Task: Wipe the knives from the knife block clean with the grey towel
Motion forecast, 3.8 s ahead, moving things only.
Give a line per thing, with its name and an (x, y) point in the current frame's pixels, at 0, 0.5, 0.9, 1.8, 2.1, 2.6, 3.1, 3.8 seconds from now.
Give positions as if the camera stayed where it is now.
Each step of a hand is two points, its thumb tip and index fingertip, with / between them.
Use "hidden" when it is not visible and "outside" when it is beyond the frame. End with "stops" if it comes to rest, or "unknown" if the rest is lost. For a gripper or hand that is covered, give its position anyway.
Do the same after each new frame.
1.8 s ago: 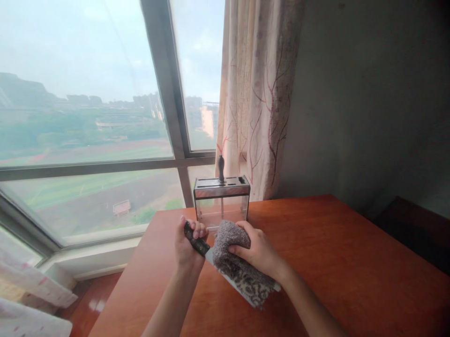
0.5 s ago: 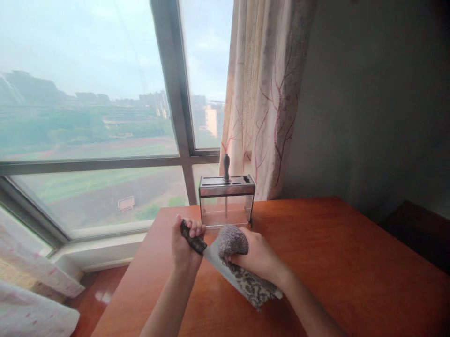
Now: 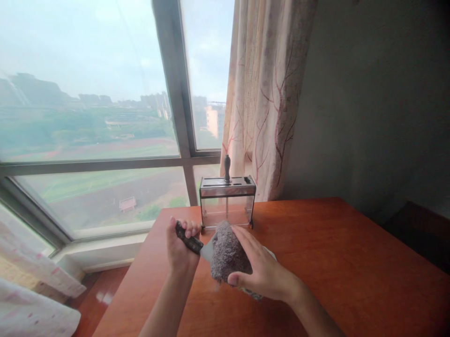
steel cleaver with black handle: (218, 257) (222, 259) (215, 251) (213, 252) (220, 255) (219, 260) (210, 248) (216, 231)
fluffy grey towel: (232, 258) (235, 259) (248, 272) (254, 281) (254, 279) (246, 277) (265, 288) (250, 259)
left hand: (178, 217)/(185, 231) (185, 219)/(193, 234) (173, 217)/(179, 230) (169, 217)/(176, 230) (178, 218)/(184, 231) (181, 217)/(188, 231) (158, 217)/(167, 228) (164, 221)/(176, 225)
right hand: (230, 279)/(232, 228) (217, 255)/(225, 228) (232, 265)/(237, 238) (237, 272)/(241, 256) (235, 268)/(239, 253) (228, 268)/(233, 252) (250, 271)/(246, 250) (259, 237)/(256, 233)

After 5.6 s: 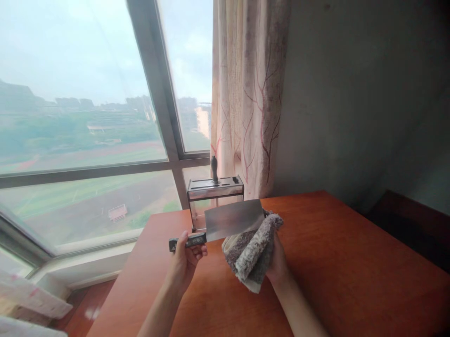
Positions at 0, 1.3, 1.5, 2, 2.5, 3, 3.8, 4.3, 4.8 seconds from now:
steel cleaver with black handle: (225, 223) (249, 227) (257, 225) (247, 222) (242, 222) (245, 222) (245, 223) (233, 226) (245, 225)
fluffy grey towel: hidden (273, 236) (259, 242) (255, 241) (251, 240) (260, 238) (264, 234) (275, 231) (245, 249)
left hand: (192, 233)/(200, 239) (219, 243)/(228, 249) (228, 249)/(234, 254) (218, 246)/(227, 247) (210, 241)/(218, 252) (211, 242)/(221, 255) (210, 242)/(216, 257) (198, 239)/(198, 248) (210, 245)/(217, 253)

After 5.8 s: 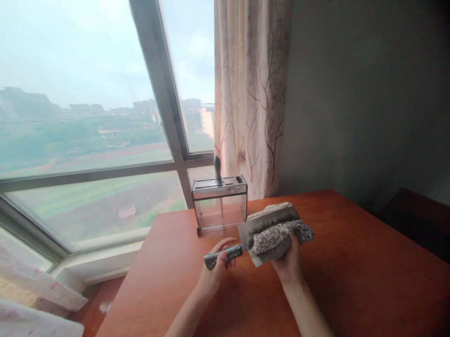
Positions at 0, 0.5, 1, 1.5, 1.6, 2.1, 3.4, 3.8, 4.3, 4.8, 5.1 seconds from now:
steel cleaver with black handle: (255, 228) (258, 222) (260, 223) (260, 225) (263, 224) (262, 221) (243, 229) (242, 230) (256, 223) (262, 224) (263, 225)
fluffy grey towel: (277, 235) (247, 248) (271, 235) (269, 238) (263, 243) (253, 246) (282, 233) (277, 236) (267, 239) (270, 235) (277, 233)
left hand: (226, 251)/(235, 242) (227, 249)/(230, 231) (229, 248)/(230, 235) (235, 256)/(236, 266) (239, 259)/(240, 273) (239, 257)/(235, 274) (207, 242)/(213, 241) (205, 242)/(212, 240) (226, 246)/(231, 243) (239, 255)/(243, 245) (234, 253)/(237, 245)
right hand: (289, 229)/(279, 224) (252, 246)/(253, 234) (281, 231)/(276, 225) (278, 232)/(272, 227) (273, 235)/(267, 230) (257, 243)/(260, 232) (284, 228)/(286, 223) (285, 228)/(280, 224) (277, 236)/(272, 229) (279, 229)/(273, 226) (288, 229)/(284, 224)

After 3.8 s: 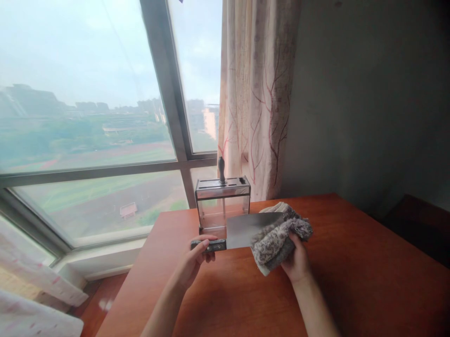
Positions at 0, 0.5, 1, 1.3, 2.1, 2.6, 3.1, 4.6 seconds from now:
steel cleaver with black handle: (245, 230) (259, 224) (265, 226) (266, 226) (259, 217) (254, 213) (237, 218) (216, 246)
fluffy grey towel: (280, 238) (270, 241) (272, 237) (280, 235) (252, 239) (243, 239) (216, 234) (174, 241)
left hand: (208, 241)/(215, 240) (229, 247)/(234, 243) (242, 255)/(245, 246) (237, 254)/(240, 245) (231, 247)/(223, 224) (246, 259)/(241, 243) (207, 229)/(207, 219) (150, 230)/(167, 216)
right hand: (288, 230)/(282, 226) (280, 238)/(274, 231) (281, 231)/(276, 227) (291, 231)/(287, 227) (259, 230)/(253, 226) (253, 229)/(246, 226) (233, 250)/(237, 224) (235, 260)/(238, 277)

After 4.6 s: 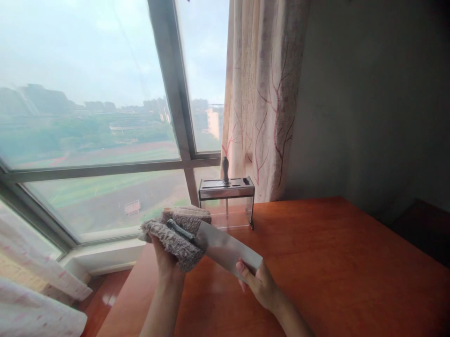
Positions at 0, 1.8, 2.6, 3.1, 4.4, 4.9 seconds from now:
steel cleaver with black handle: (219, 247) (225, 252) (226, 255) (224, 250) (242, 236) (242, 231)
fluffy grey towel: (177, 241) (194, 239) (201, 239) (185, 237) (193, 254) (193, 247)
left hand: (154, 229)/(171, 215) (196, 229)/(196, 225) (199, 230)/(200, 228) (188, 228)/(185, 227) (194, 237)/(196, 233) unknown
right hand: (239, 262)/(241, 280) (238, 274)/(238, 282) (237, 279)/(241, 289) (242, 273)/(244, 280) (270, 233)/(271, 241) (270, 233)/(269, 241)

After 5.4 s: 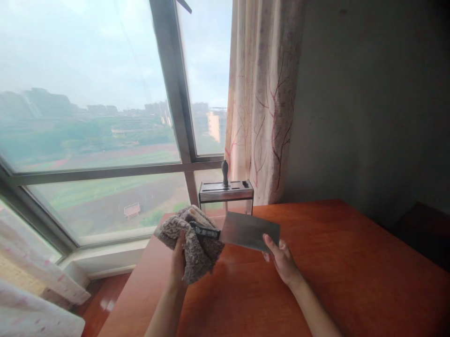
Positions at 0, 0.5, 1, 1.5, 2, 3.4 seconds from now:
steel cleaver with black handle: (240, 231) (232, 238) (229, 245) stops
fluffy grey towel: (192, 242) (192, 241) (175, 241) (194, 243) (197, 244) (205, 249)
left hand: (187, 229)/(196, 224) (193, 233)/(195, 226) (171, 232)/(176, 221) (191, 235)/(196, 224) (196, 235)/(200, 228) (206, 235)/(211, 231)
right hand: (267, 236)/(271, 257) (255, 246)/(260, 270) (255, 251)/(254, 260) (250, 251)/(249, 261) (246, 255)/(245, 262) (244, 259)/(243, 268)

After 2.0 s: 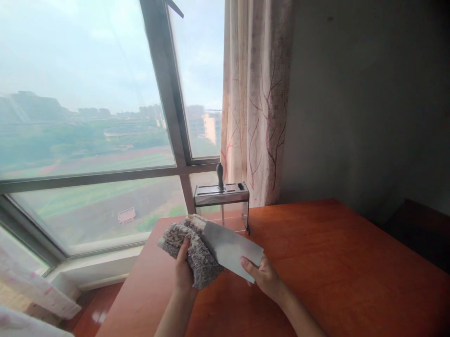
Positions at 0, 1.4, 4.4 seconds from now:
fluffy grey towel: (193, 250) (201, 254) (182, 249)
left hand: (192, 240)/(196, 233) (202, 240)/(207, 235) (186, 233)/(195, 225)
right hand: (243, 259)/(242, 266) (241, 264)/(240, 272) (241, 268)/(244, 282)

